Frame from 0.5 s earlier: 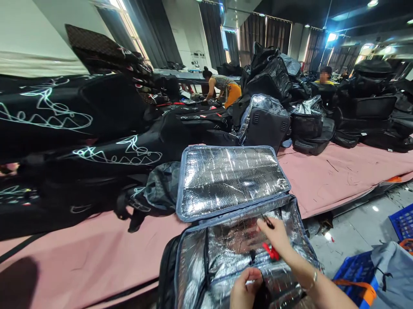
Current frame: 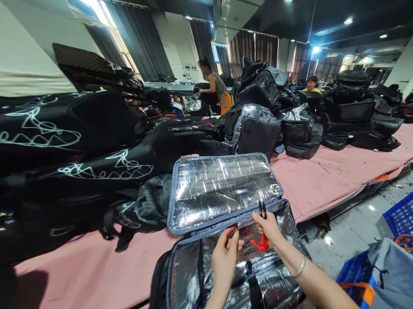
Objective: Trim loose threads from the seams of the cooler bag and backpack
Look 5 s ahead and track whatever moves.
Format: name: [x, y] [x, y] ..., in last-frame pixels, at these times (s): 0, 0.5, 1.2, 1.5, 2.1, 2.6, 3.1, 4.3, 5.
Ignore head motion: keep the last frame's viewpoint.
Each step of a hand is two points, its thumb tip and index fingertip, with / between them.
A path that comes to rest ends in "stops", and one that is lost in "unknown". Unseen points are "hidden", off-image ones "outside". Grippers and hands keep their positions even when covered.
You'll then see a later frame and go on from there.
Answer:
black cooler bag with silver foil lining: [229, 237] [231, 235] [233, 233] [233, 232] [232, 230] [230, 230] [228, 222] [233, 221] [236, 219]
left hand: [239, 232]/[237, 228] [252, 220]/[252, 220] [252, 221]/[252, 222] [254, 222]/[253, 225] [249, 215]/[253, 220] [249, 217]/[251, 219] [248, 218]/[251, 222] [251, 217]/[252, 216] [253, 212]/[252, 215]
right hand: [253, 212]/[251, 220] [256, 215]/[256, 219] [261, 216]/[265, 221] [260, 213]/[261, 216] [260, 218]/[261, 212] [261, 221]/[261, 214] [260, 220]/[261, 215] [268, 209]/[262, 219] [264, 218]/[264, 212]

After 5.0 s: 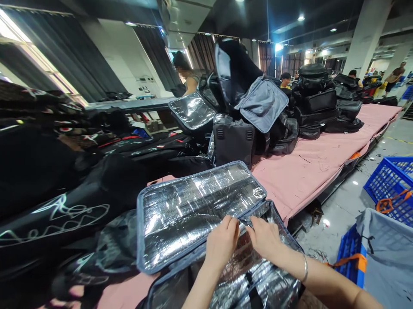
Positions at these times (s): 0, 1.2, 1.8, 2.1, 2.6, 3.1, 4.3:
black cooler bag with silver foil lining: [213, 242] [216, 249] [217, 257] [218, 257] [214, 258] stops
black thread snips with red ribbon: [247, 223] [235, 229] [236, 232] [240, 240] [235, 230] [225, 244] [236, 235]
left hand: [237, 225]/[237, 228] [225, 234]/[227, 235] [185, 276]/[185, 268] [208, 251]/[211, 246] [208, 247]/[211, 244] [208, 245]/[211, 242] [200, 249]/[206, 257]
right hand: [249, 228]/[250, 221] [238, 231]/[242, 237] [239, 231]/[229, 234] [240, 235]/[231, 239] [234, 237]/[233, 226] [224, 249]/[227, 246] [235, 240]/[237, 237]

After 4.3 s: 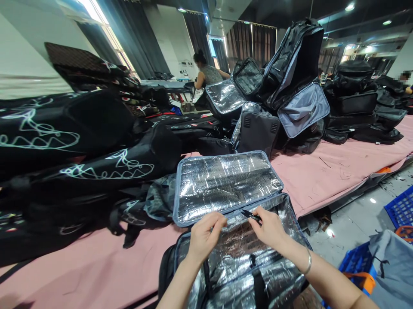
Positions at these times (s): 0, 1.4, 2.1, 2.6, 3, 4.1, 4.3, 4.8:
black thread snips with red ribbon: [253, 216] [254, 199] [259, 197] [259, 193] [258, 195] [256, 202] [262, 195] [259, 196]
left hand: [224, 218]/[226, 227] [238, 208]/[238, 211] [242, 207]/[244, 208] [241, 204]/[240, 212] [241, 204]/[240, 211] [245, 209]/[252, 205] [251, 208]/[251, 210] [251, 209]/[252, 209]
right hand: [251, 220]/[253, 218] [257, 200]/[257, 202] [253, 201]/[258, 202] [262, 193]/[259, 194] [260, 194]/[260, 195] [261, 197]/[257, 200] [266, 192]/[262, 193] [266, 193]/[263, 195]

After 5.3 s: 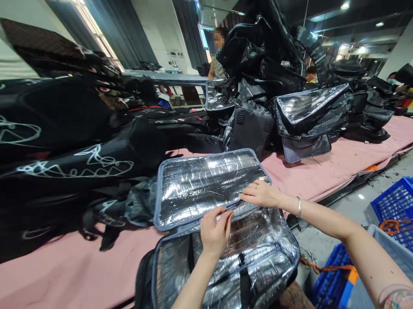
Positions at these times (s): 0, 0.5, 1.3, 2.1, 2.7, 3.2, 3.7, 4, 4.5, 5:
black cooler bag with silver foil lining: [218, 229] [221, 235] [217, 238] [217, 239] [215, 236] [218, 231] [219, 235] [222, 235] [227, 237] [225, 237]
black thread snips with red ribbon: [244, 197] [241, 199] [219, 220] [211, 216] [236, 196] [248, 208] [259, 210] [261, 209] [259, 208] [223, 223]
left hand: [229, 216]/[231, 213] [232, 238]/[231, 246] [194, 232]/[200, 232] [199, 228]/[201, 228] [198, 231]/[205, 234] [210, 216]/[216, 215] [215, 239]/[221, 233] [205, 246]/[207, 239] [182, 239]/[193, 232] [188, 231]/[193, 225]
right hand: [247, 196]/[243, 198] [243, 201]/[239, 197] [220, 226]/[218, 216] [212, 217]/[210, 216] [232, 198]/[231, 195] [246, 209]/[241, 210] [244, 211]/[250, 217] [246, 210]/[252, 216] [244, 210]/[248, 216] [221, 229]/[220, 222]

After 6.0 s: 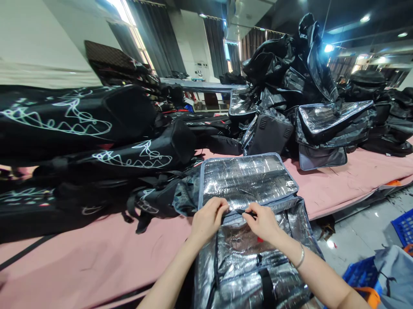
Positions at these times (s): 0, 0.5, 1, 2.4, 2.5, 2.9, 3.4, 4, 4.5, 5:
black cooler bag with silver foil lining: [253, 227] [253, 227] [253, 227] [258, 223] [257, 223] [255, 220] [254, 218] [254, 218] [253, 222] [255, 225]
black thread snips with red ribbon: [249, 213] [256, 201] hidden [263, 194] [263, 193] [263, 193] [267, 199] hidden hidden hidden
left hand: [226, 205]/[226, 210] [225, 210]/[227, 212] [223, 204]/[224, 210] [241, 213]/[242, 207] [253, 216]/[251, 210] [263, 212]/[263, 212] [261, 208]/[260, 209] [258, 212]/[259, 218] [262, 202]/[261, 203] [258, 205]/[257, 208]
right hand: [245, 215]/[245, 215] [255, 203]/[252, 198] [248, 200]/[245, 202] [258, 202]/[262, 202] [258, 202]/[262, 202] [260, 202]/[262, 201] [275, 194]/[272, 195] [273, 199]/[272, 189] [270, 199]/[273, 200] [271, 202]/[276, 204]

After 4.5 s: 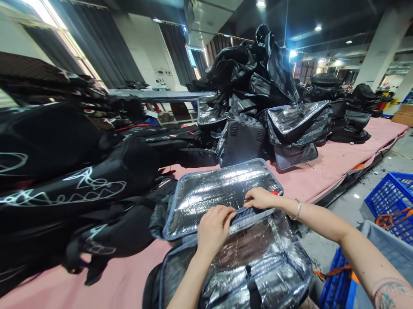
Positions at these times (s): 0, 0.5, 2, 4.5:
black cooler bag with silver foil lining: [228, 235] [230, 238] [228, 240] [240, 241]
left hand: [235, 212]/[235, 213] [231, 216]/[231, 219] [226, 216]/[229, 222] unknown
right hand: [245, 206]/[248, 206] [247, 209]/[252, 210] [241, 208]/[242, 209] [274, 159]/[273, 162]

